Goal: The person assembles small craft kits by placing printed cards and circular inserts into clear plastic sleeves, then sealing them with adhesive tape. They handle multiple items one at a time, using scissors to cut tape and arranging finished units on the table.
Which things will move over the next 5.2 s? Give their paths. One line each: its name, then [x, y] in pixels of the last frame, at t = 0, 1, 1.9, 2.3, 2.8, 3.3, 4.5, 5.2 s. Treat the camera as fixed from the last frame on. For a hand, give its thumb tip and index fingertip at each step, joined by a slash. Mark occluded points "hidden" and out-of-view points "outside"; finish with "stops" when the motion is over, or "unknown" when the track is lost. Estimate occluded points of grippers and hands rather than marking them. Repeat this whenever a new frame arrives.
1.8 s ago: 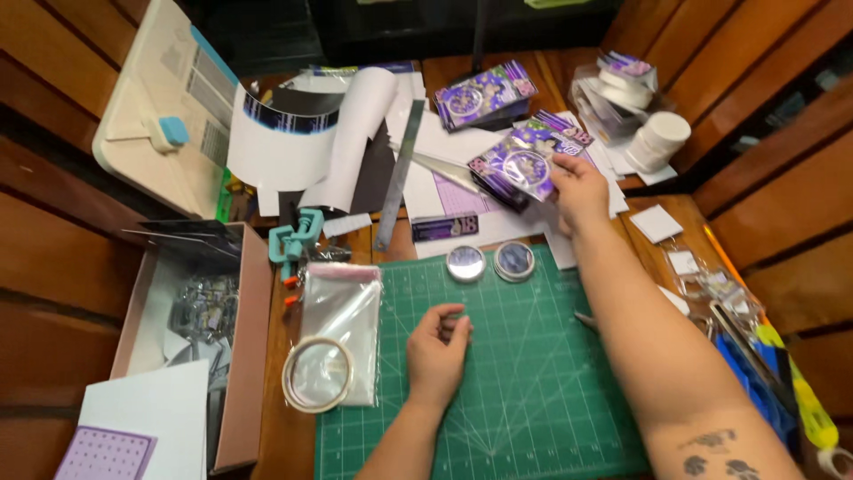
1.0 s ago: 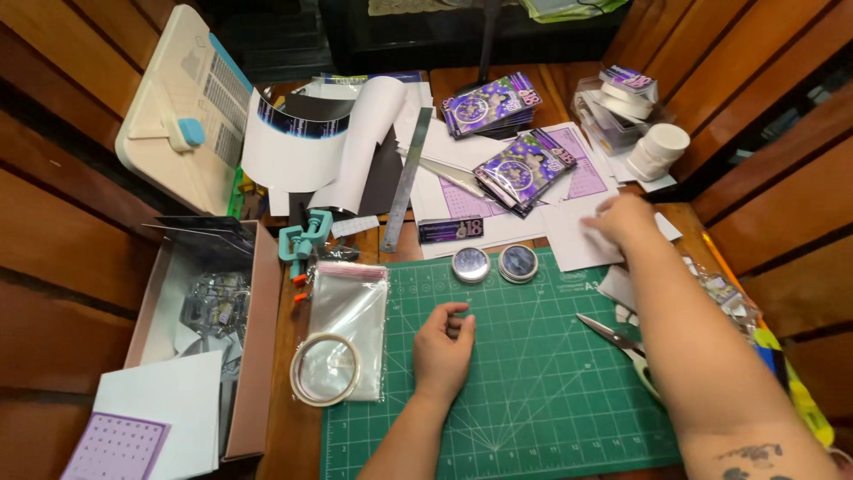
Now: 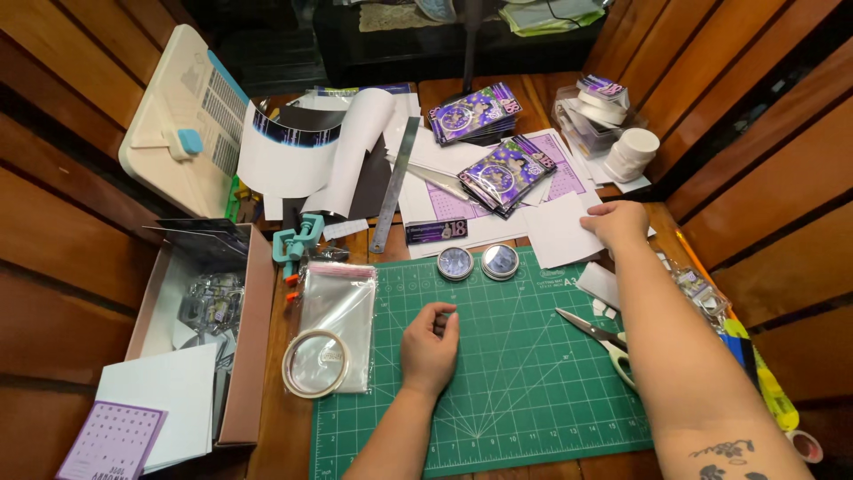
purple printed card with white circle: [562, 229] [545, 233] [555, 241] [553, 251] [564, 237] [537, 209] [487, 356] [487, 358]
left hand: [451, 318]/[455, 311] [453, 318]/[456, 312] [454, 320]/[456, 315] [456, 321]/[458, 316] [455, 321]/[459, 317] [455, 315]/[456, 307] [470, 358]/[454, 331] [349, 375]/[342, 372]
right hand: [582, 222]/[592, 210] [535, 240]/[557, 228] [567, 258]/[542, 219] [575, 273]/[541, 245] [576, 242]/[563, 238] [579, 233]/[587, 199] [522, 385]/[520, 371] [515, 372]/[511, 363]

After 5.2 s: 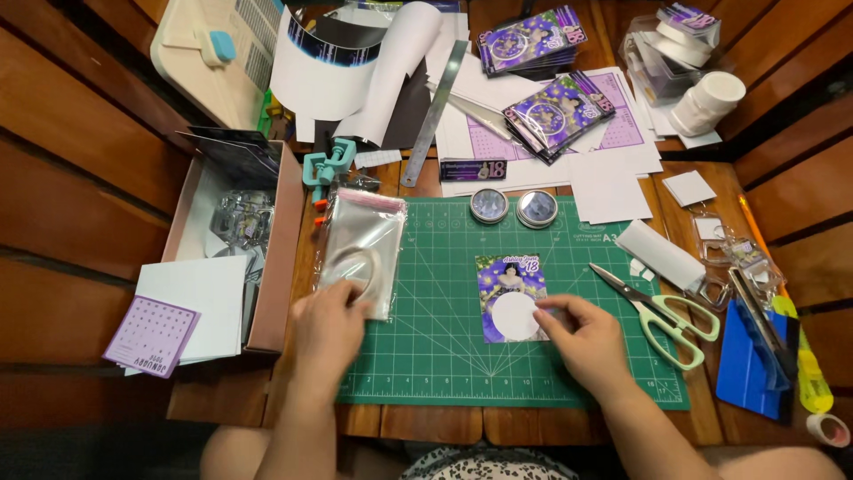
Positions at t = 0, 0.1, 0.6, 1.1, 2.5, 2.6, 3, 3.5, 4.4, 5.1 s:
roll of white adhesive tape: [350, 276] [402, 261] [501, 251] [494, 243] [493, 245] [493, 245] [493, 245] [514, 275] [491, 258] [498, 268]
scissors with pale green handles: [649, 307] [649, 307] [649, 307] [649, 307] [649, 307] [649, 307] [649, 307] [649, 307] [658, 314] [577, 250]
left hand: [373, 299]/[366, 296] [407, 285]/[401, 279] [508, 292]/[509, 272] [503, 286]/[510, 269] [497, 286]/[509, 270] [496, 286]/[508, 270] [504, 286]/[512, 266] [522, 295]/[520, 254] [502, 257]/[491, 229] [508, 271]/[503, 230]
right hand: [538, 316]/[536, 308] [533, 302]/[531, 291] [514, 280]/[524, 248] [525, 271]/[531, 260] [519, 276]/[529, 265] [522, 276]/[532, 266] [528, 266]/[530, 259] [528, 256]/[530, 249] [681, 349]/[659, 301] [577, 293]/[567, 232]

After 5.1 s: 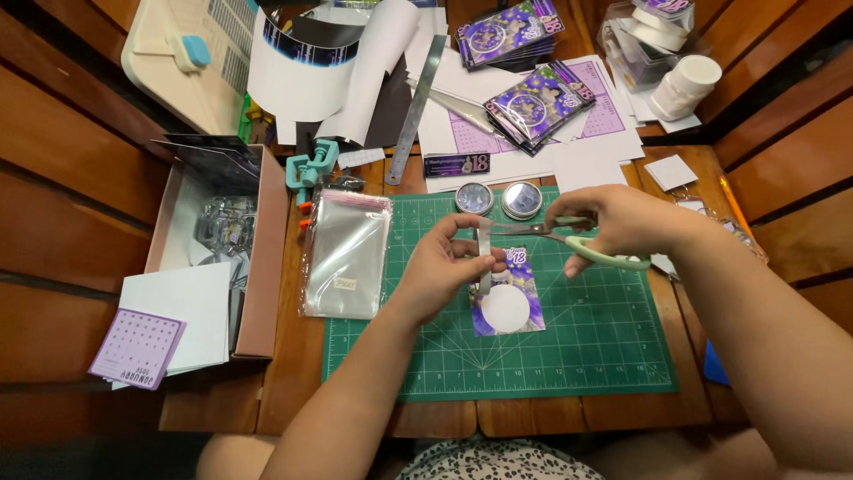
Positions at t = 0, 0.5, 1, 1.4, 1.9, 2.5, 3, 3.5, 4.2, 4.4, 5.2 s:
roll of white adhesive tape: [482, 260] [489, 263] [488, 261] [488, 261] [484, 260] [308, 264] [314, 276] [315, 291] stops
scissors with pale green handles: [560, 237] [553, 237] [552, 234] [551, 233] [548, 236] [643, 289] [645, 294] [654, 296] stops
left hand: [494, 262]/[487, 221] [499, 265]/[492, 222] [499, 262]/[491, 221] [499, 261]/[491, 220] [491, 267]/[484, 214] [312, 267]/[285, 230] [366, 278]/[332, 246] [470, 273]/[471, 231] [486, 234]/[487, 195] [491, 220]/[478, 191] [451, 190]/[455, 189]
right hand: [563, 280]/[551, 220] [558, 278]/[546, 229] [558, 278]/[543, 226] [558, 277]/[544, 225] [552, 280]/[536, 223] [653, 314]/[641, 277] [656, 315]/[652, 281] [518, 252]/[511, 231] [546, 224]/[552, 220] [553, 235]/[559, 222] [555, 237]/[562, 224]

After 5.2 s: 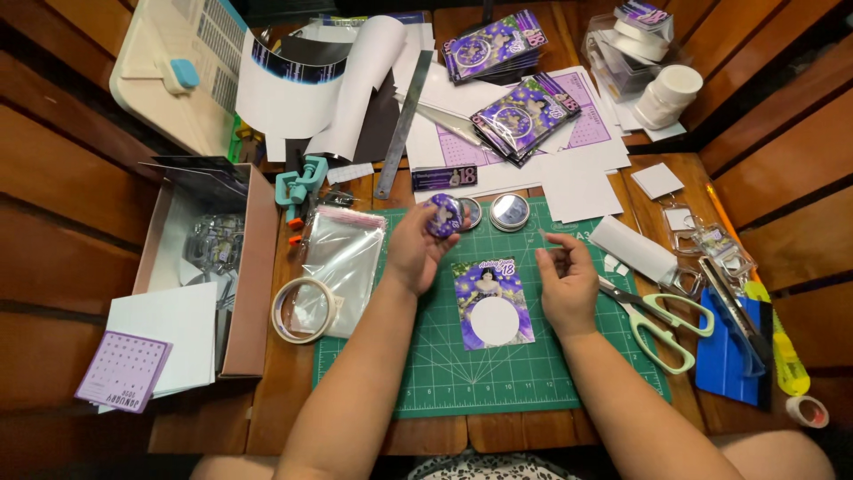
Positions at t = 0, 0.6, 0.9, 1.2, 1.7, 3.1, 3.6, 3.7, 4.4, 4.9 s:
round purple badge with mirror back: [444, 216] [468, 246] [473, 246] stops
left hand: [436, 205]/[440, 204] [470, 247]/[476, 225] [478, 237]/[476, 233] [476, 230]/[476, 230] [474, 239]/[471, 231] [474, 234]/[472, 224] [474, 236]/[472, 224] [475, 237]/[473, 223] [480, 237]/[478, 225] [485, 239]/[481, 226]
right hand: [542, 249]/[548, 236] [483, 256]/[477, 200] [483, 250]/[491, 198] [484, 240]/[505, 188] [489, 224]/[490, 221] [477, 220]/[480, 220] stops

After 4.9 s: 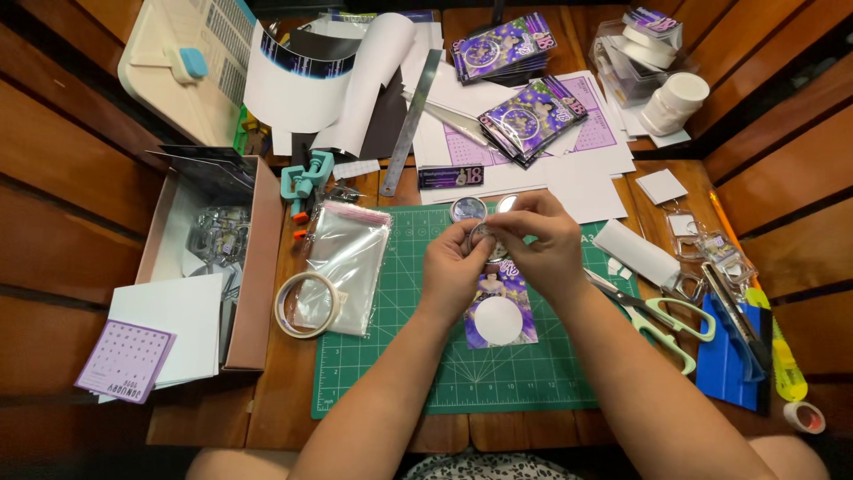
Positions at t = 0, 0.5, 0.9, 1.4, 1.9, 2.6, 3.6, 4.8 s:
left hand: [492, 239]/[489, 225] [482, 240]/[479, 228] [483, 239]/[480, 224] [484, 242]/[483, 228] [477, 238]/[474, 226] [493, 251]/[497, 231] [489, 218]/[488, 223] [485, 239]/[488, 233]
right hand: [490, 222]/[489, 218] [490, 226]/[492, 218] [485, 224]/[485, 215] [483, 226]/[480, 221] [488, 230]/[495, 223] [496, 284]/[486, 223] [481, 269]/[493, 212] [485, 254]/[493, 211]

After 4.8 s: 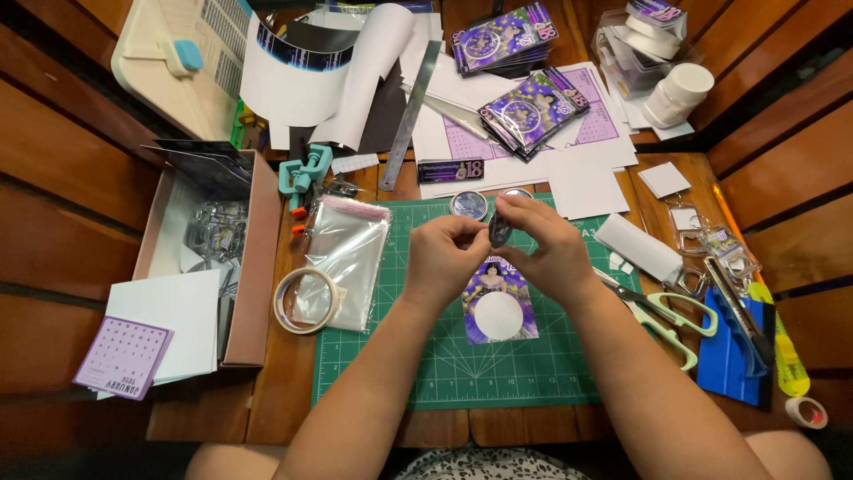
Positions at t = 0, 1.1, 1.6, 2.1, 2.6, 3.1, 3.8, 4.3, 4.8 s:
round purple badge with mirror back: [501, 227] [548, 232] [756, 248] [647, 250] [572, 248] [533, 265] [511, 315] [506, 314] [503, 313]
left hand: [487, 234]/[490, 228] [514, 228]/[514, 229] [606, 254]/[607, 262] [640, 255]/[633, 247] [555, 250]/[555, 246] [515, 263]/[515, 257] [485, 344]/[481, 280] [484, 338]/[487, 288] [486, 331]/[486, 299]
right hand: [487, 249]/[496, 205] [525, 265]/[547, 204] [753, 265]/[771, 224] [621, 257]/[662, 225] [560, 275]/[594, 223] [524, 289]/[553, 240] [506, 339]/[521, 296] [503, 336]/[519, 297] [500, 336]/[517, 299]

